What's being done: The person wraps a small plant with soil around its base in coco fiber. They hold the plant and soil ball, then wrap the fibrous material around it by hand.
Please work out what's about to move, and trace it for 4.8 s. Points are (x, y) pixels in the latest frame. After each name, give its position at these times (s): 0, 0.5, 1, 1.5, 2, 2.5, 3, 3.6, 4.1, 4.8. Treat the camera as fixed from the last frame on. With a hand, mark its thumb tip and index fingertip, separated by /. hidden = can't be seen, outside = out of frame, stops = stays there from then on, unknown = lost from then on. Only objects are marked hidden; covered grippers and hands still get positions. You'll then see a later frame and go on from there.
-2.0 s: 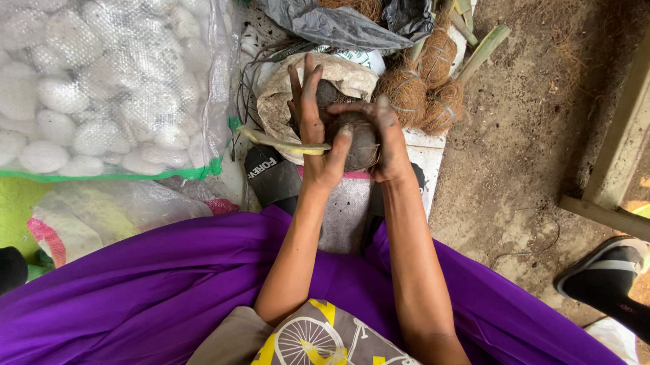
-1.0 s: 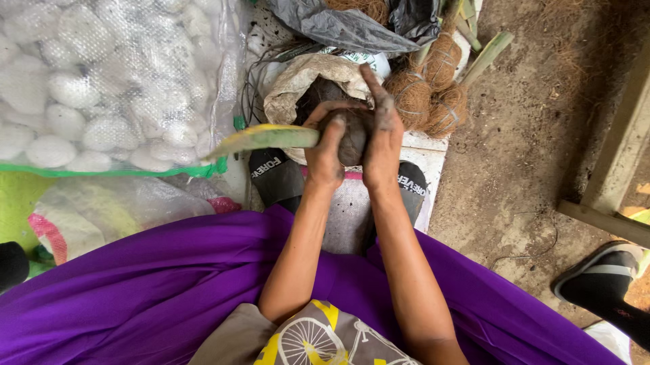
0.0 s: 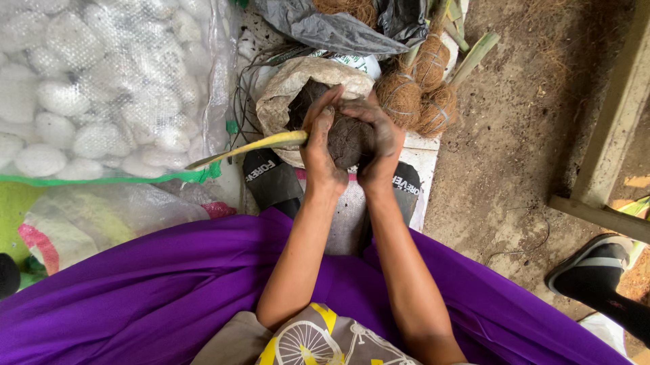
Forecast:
snake plant with soil ball: (348, 140) (350, 140) (329, 111) (335, 74) (311, 79) (329, 90) (317, 84) (327, 75) (315, 109) (308, 164)
large clump of brown coco fiber: hidden hidden outside outside outside outside outside outside outside (404, 94)
left hand: (328, 114)/(336, 90) (358, 132)/(344, 94) (310, 96)/(308, 73) (304, 52)/(314, 13) (284, 67)/(271, 32) (310, 72)/(315, 40) (290, 65)/(299, 35) (302, 60)/(312, 17) (293, 101)/(315, 45) (291, 158)/(320, 113)
right hand: (383, 125)/(348, 111) (382, 104)/(357, 99) (390, 98)/(369, 82) (363, 30)/(364, 11) (331, 32)/outside (365, 19)/outside (352, 33)/(363, 2) outside outside (409, 117)/(424, 96)

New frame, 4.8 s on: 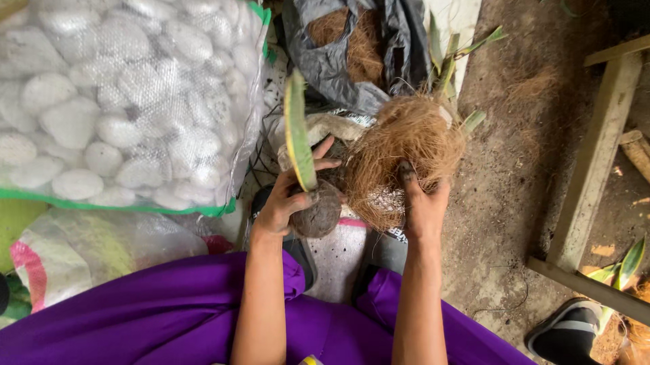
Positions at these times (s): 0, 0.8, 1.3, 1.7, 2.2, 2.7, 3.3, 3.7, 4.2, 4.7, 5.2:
snake plant with soil ball: (316, 208) (320, 195) (303, 182) (294, 177) (322, 182) (337, 198) (325, 190) (343, 197) (347, 211) (362, 212) (345, 189)
large clump of brown coco fiber: (406, 154) (387, 161) (386, 159) (464, 171) (460, 163) (431, 157) (337, 167) (353, 185) (348, 209) (366, 212) (347, 185)
small clump of brown coco fiber: hidden hidden hidden (325, 149) (321, 165) stops
left hand: (302, 201)/(330, 161) (311, 182)/(326, 153) (285, 166)/(289, 143) (273, 157)/(277, 134) (334, 165)/(319, 151) (334, 176)/(343, 154) (313, 162)/(331, 161) (332, 171)/(359, 168) (322, 164)/(362, 164) (349, 189)/(372, 173) (329, 178)/(339, 147)
right hand: (407, 172)/(421, 156) (425, 174)/(432, 168) (446, 176)/(443, 170) (507, 188)/(501, 183) (477, 191)/(515, 186) (465, 183)/(477, 179) (378, 262)/(359, 201) (362, 222)/(392, 147) (367, 207)/(366, 189) (376, 194)/(384, 177) (340, 209)/(363, 156)

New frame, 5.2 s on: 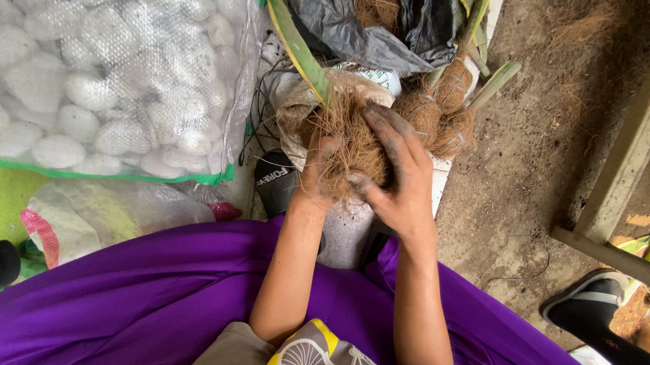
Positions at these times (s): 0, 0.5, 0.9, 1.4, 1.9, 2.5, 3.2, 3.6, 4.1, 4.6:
snake plant with soil ball: (353, 154) (398, 142) (441, 144) (419, 156) (399, 146) (386, 148) (390, 140) (412, 146) (379, 147) (311, 132)
large clump of brown coco fiber: (352, 150) (408, 146) (442, 137) (424, 146) (412, 135) (392, 146) (390, 138) (412, 144) (379, 144) (308, 126)
left hand: (336, 142)/(348, 108) (380, 151)/(365, 97) (360, 207)/(349, 107) (352, 164)/(351, 76) (414, 187)/(382, 108) (371, 155)/(369, 117) (349, 170)/(359, 93) (322, 136)/(316, 96) (367, 137)/(375, 106) (262, 123)/(293, 97)
right hand: (345, 176)/(373, 116) (421, 157)/(425, 110) (490, 150)/(457, 118) (472, 152)/(440, 117) (466, 149)/(434, 114) (356, 197)/(442, 119) (365, 169)/(402, 107) (454, 148)/(442, 128) (399, 160)/(405, 133) (368, 161)/(378, 114)

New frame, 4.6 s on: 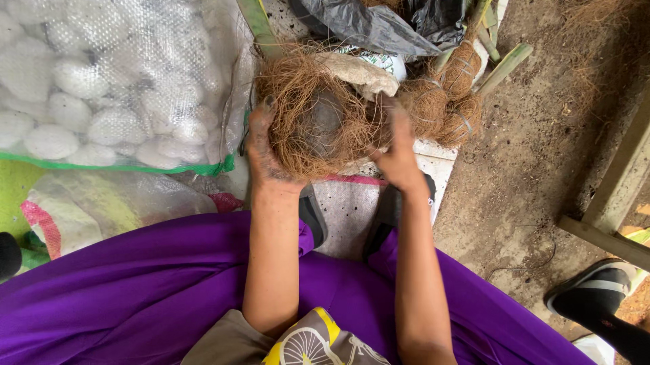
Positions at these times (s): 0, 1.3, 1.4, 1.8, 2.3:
snake plant with soil ball: (313, 120) (305, 121) (319, 126) (360, 142) (339, 135)
large clump of brown coco fiber: (310, 114) (302, 116) (315, 117) (357, 140) (335, 141)
small clump of brown coco fiber: (374, 127) (418, 95) (430, 87) (489, 95) (342, 127)
left hand: (262, 111)/(293, 84) (265, 108)/(292, 85) (288, 112)/(310, 86) (346, 127)/(357, 103) (322, 118)/(336, 88)
right hand: (371, 150)/(381, 101) (420, 110)/(436, 109) (442, 109)/(468, 102) (478, 128)/(522, 131) (402, 205)/(389, 160)

